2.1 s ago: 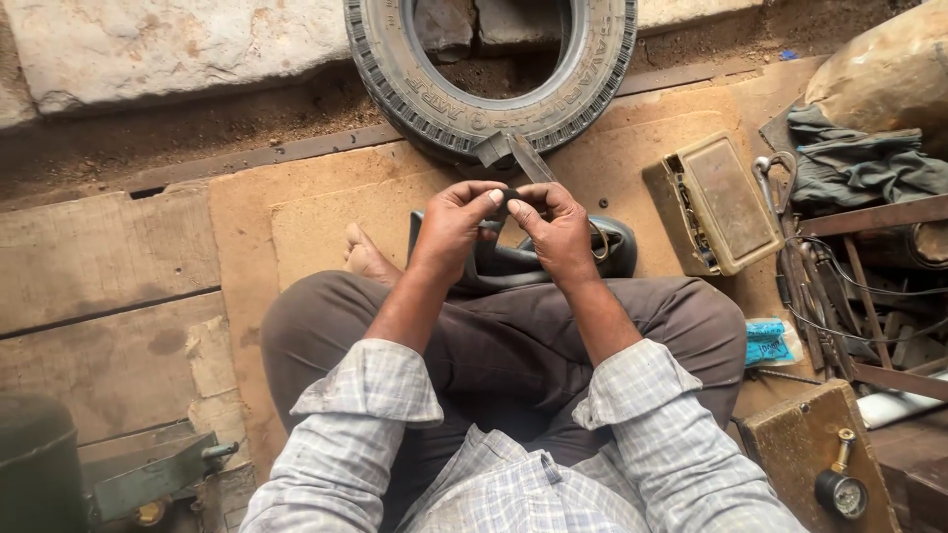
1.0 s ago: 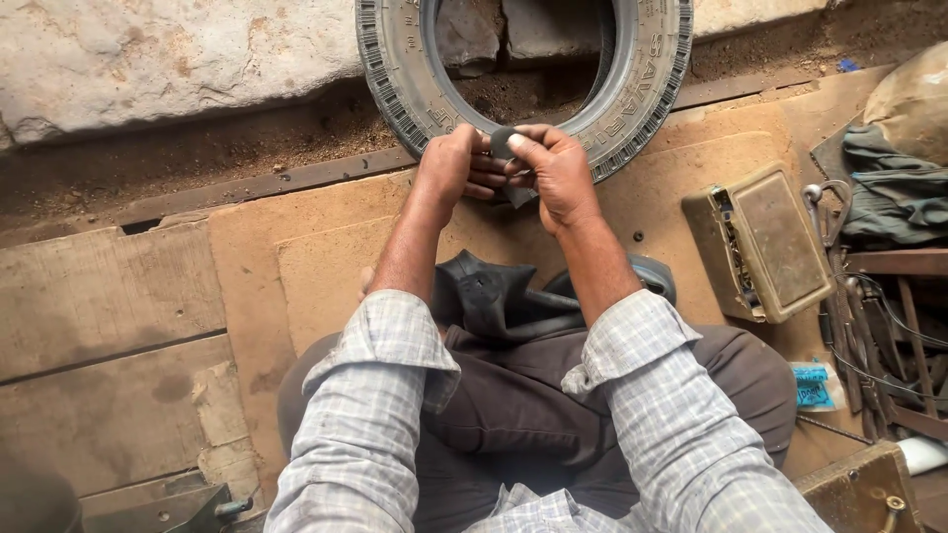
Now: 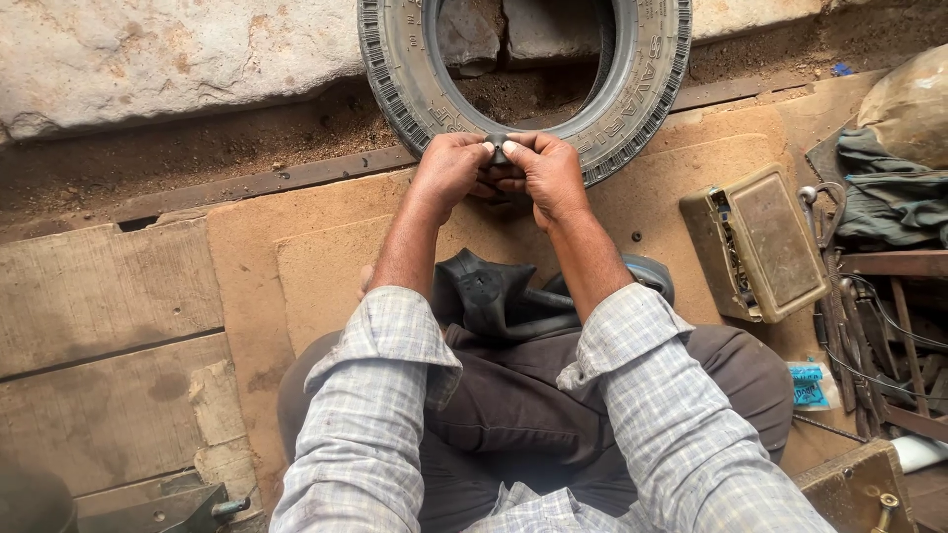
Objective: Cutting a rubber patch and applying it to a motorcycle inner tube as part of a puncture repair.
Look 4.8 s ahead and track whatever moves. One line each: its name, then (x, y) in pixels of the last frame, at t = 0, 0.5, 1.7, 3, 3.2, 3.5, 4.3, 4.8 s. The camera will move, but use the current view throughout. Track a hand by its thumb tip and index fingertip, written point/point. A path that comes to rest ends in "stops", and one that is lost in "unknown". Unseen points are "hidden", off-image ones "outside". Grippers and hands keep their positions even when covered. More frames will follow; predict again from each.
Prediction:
small round black rubber patch: (498, 150) (496, 148) (529, 161) (564, 301) (570, 317) (570, 317) (577, 325) (583, 331)
brass tube valve stem: hidden (496, 147) (529, 157) hidden hidden hidden hidden hidden
left hand: (489, 149)/(501, 148) (484, 153)/(497, 152) (514, 156)/(517, 159) (563, 291)/(551, 296) (574, 309)/(558, 328) (571, 315)/(559, 336) (566, 337)/(550, 332) (578, 326)/(566, 341)
right hand: (507, 143)/(502, 139) (507, 145)/(504, 142) (542, 152)/(545, 161) (580, 312)/(580, 300) (582, 323)/(573, 311) (584, 308)/(573, 307) (574, 345)/(575, 345) (628, 327)/(609, 323)

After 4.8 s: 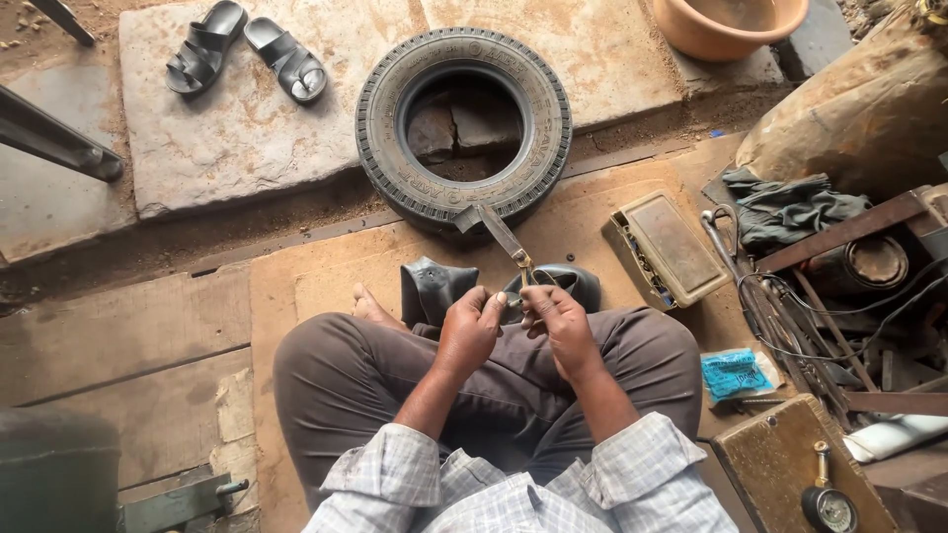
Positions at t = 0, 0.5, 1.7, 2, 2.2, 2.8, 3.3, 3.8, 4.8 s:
small round black rubber patch: (508, 301) hidden (493, 334) (475, 330) (489, 342) hidden hidden (688, 322) (697, 320)
brass tube valve stem: hidden hidden (503, 326) (480, 320) (495, 336) (521, 330) (604, 327) (695, 323) (704, 320)
left hand: (502, 294)/(500, 313) (510, 311)/(496, 332) (498, 327)/(498, 321) (474, 323)/(476, 318) (488, 340)/(488, 335) (520, 335)/(520, 318) (621, 323)/(624, 315) (695, 330)/(700, 323) (702, 326)/(703, 318)
right hand: (539, 292)/(526, 293) (517, 316)/(515, 320) (545, 326)/(551, 328) (516, 389)/(518, 381) (485, 419)/(482, 410) (676, 351)/(664, 335) (792, 335)/(787, 327) (879, 390)/(875, 378) (785, 414)/(795, 376)

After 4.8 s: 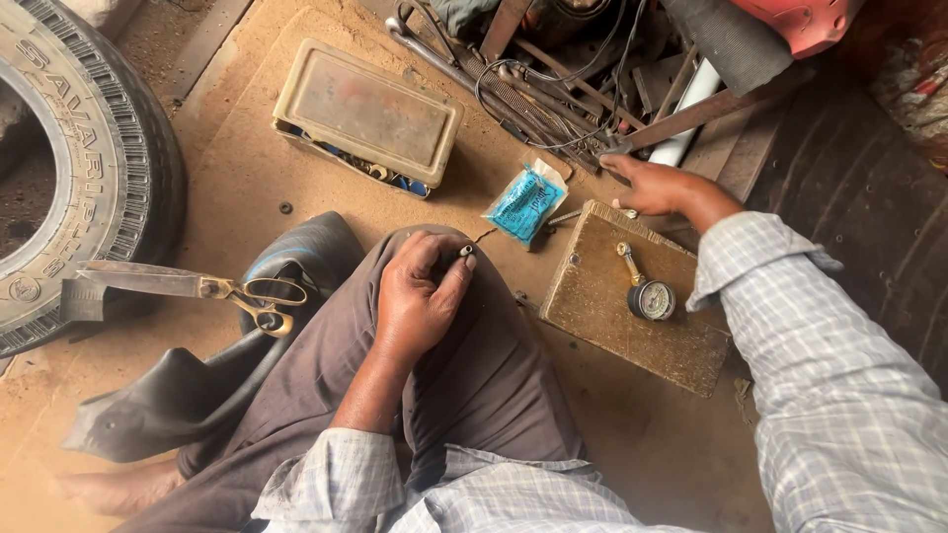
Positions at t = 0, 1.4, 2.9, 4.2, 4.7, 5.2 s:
small round black rubber patch: (459, 258) (463, 260) (413, 255) hidden hidden hidden
brass tube valve stem: (467, 252) (469, 254) (405, 252) hidden hidden (163, 434)
small metal valve tool: hidden (634, 157) (433, 170) hidden hidden hidden
left hand: (469, 262)/(464, 248) (472, 262)/(470, 255) (423, 252)/(419, 227) (109, 445)/(114, 436) (124, 430)/(125, 421) (160, 445)/(159, 423)
right hand: (615, 207)/(605, 156) (636, 155)/(642, 162) (435, 153)/(421, 140) unknown

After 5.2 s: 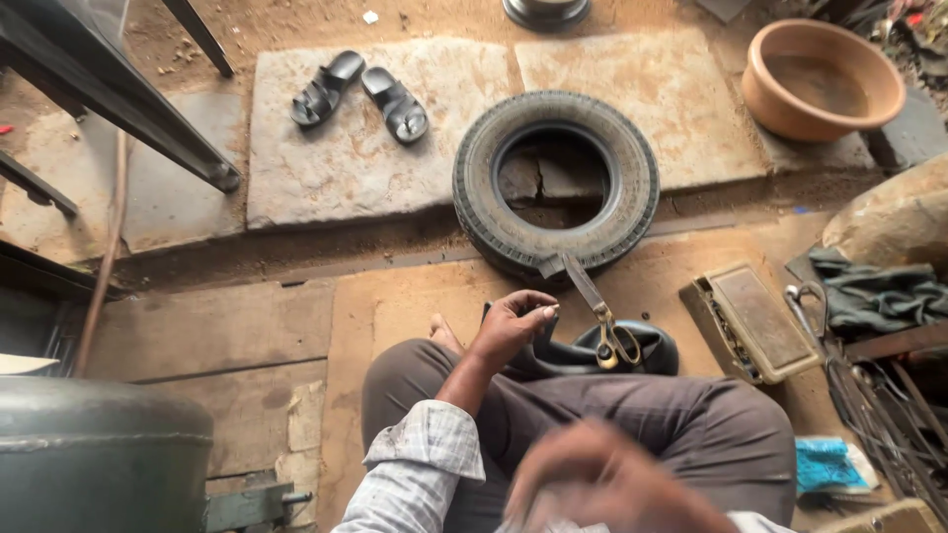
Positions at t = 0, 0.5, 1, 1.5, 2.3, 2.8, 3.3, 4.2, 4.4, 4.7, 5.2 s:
brass tube valve stem: (552, 309) (561, 317) (567, 323) (574, 342) (568, 344) (570, 331) (568, 340) (571, 334) (567, 329) stops
small metal valve tool: hidden (581, 325) (579, 328) (593, 344) (581, 351) (586, 338) (581, 349) (583, 338) (580, 334) (581, 330) (580, 326)
left hand: (550, 312)/(554, 304) (550, 313)/(562, 317) (556, 319)/(566, 321) (564, 337)/(571, 337) (566, 338)/(565, 350) (559, 322)/(562, 330) (563, 328)/(559, 346) (570, 331)/(564, 338) (569, 327)/(562, 334) (569, 325)/(565, 333) (565, 318)/(561, 326)
right hand: (546, 507)/(524, 505) (590, 329)/(579, 324) (583, 327)/(574, 324) (590, 344)/(580, 337) (577, 361)/(579, 339) (594, 335)/(582, 340) (579, 355)/(587, 343) (580, 343)/(583, 339) (587, 333)/(582, 342) (575, 336)/(576, 333) (590, 328)/(592, 333)

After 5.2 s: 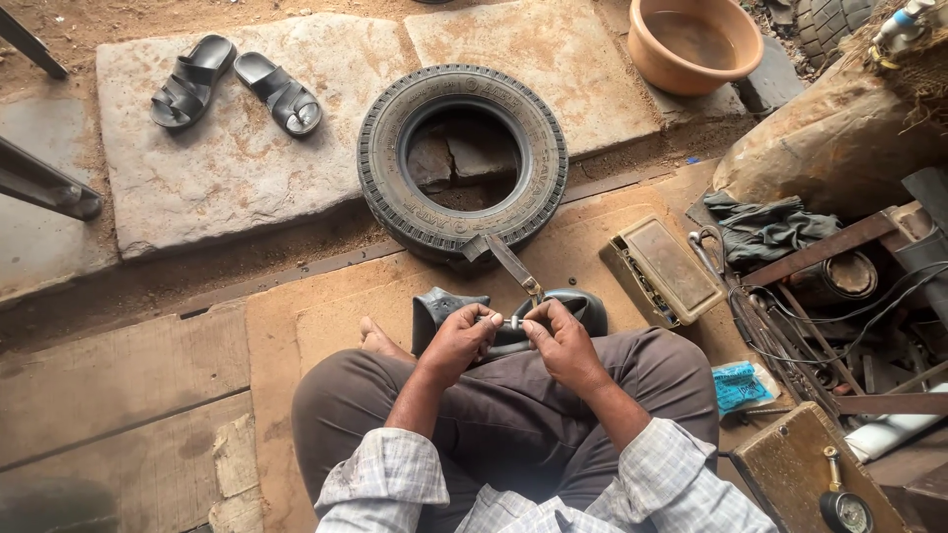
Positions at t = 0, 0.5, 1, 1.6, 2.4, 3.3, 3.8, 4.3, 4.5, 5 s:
small round black rubber patch: hidden hidden hidden hidden hidden (483, 317) (575, 332) (675, 348) (718, 355) (718, 355)
brass tube valve stem: (502, 321) (503, 319) (503, 321) (503, 321) (532, 334) (538, 336) (516, 337) (496, 339) (488, 339) (494, 329)
small metal valve tool: (515, 321) (515, 319) (515, 322) (518, 322) (532, 328) (535, 330) (539, 325) (542, 321) (545, 332) (512, 328)
left hand: (500, 316)/(497, 324) (499, 313)/(497, 322) (498, 313)/(495, 321) (497, 313)/(495, 320) (496, 313)/(493, 322) (482, 307)/(493, 326) (663, 312)/(655, 303) (550, 307)/(562, 302) (485, 331)/(496, 318) (495, 333)/(498, 324)
right hand: (525, 322)/(528, 326) (523, 319)/(527, 329) (524, 321)/(524, 325) (526, 316)/(528, 334) (535, 315)/(530, 311) (534, 308)/(530, 309) (531, 346)/(531, 341) (556, 317)/(546, 320) (548, 320)/(544, 324) (521, 322)/(517, 322)

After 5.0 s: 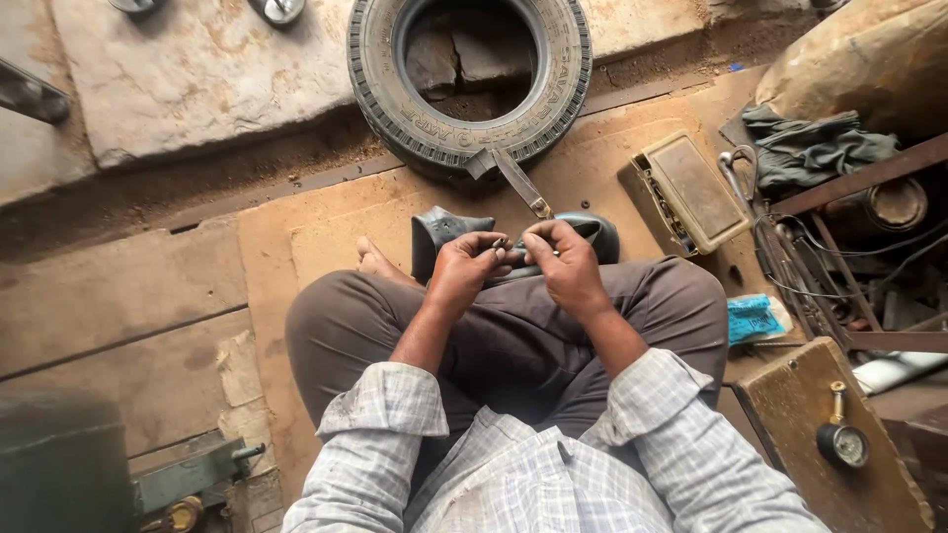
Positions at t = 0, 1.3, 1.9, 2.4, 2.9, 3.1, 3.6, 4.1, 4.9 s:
right hand: (529, 238)/(525, 238) (529, 221)/(522, 207) (527, 221)/(521, 207) (534, 226)/(522, 215) (536, 226)/(540, 236) (534, 224)/(542, 251) (532, 224)/(539, 255) (530, 230)/(534, 252) (529, 250)/(525, 234)

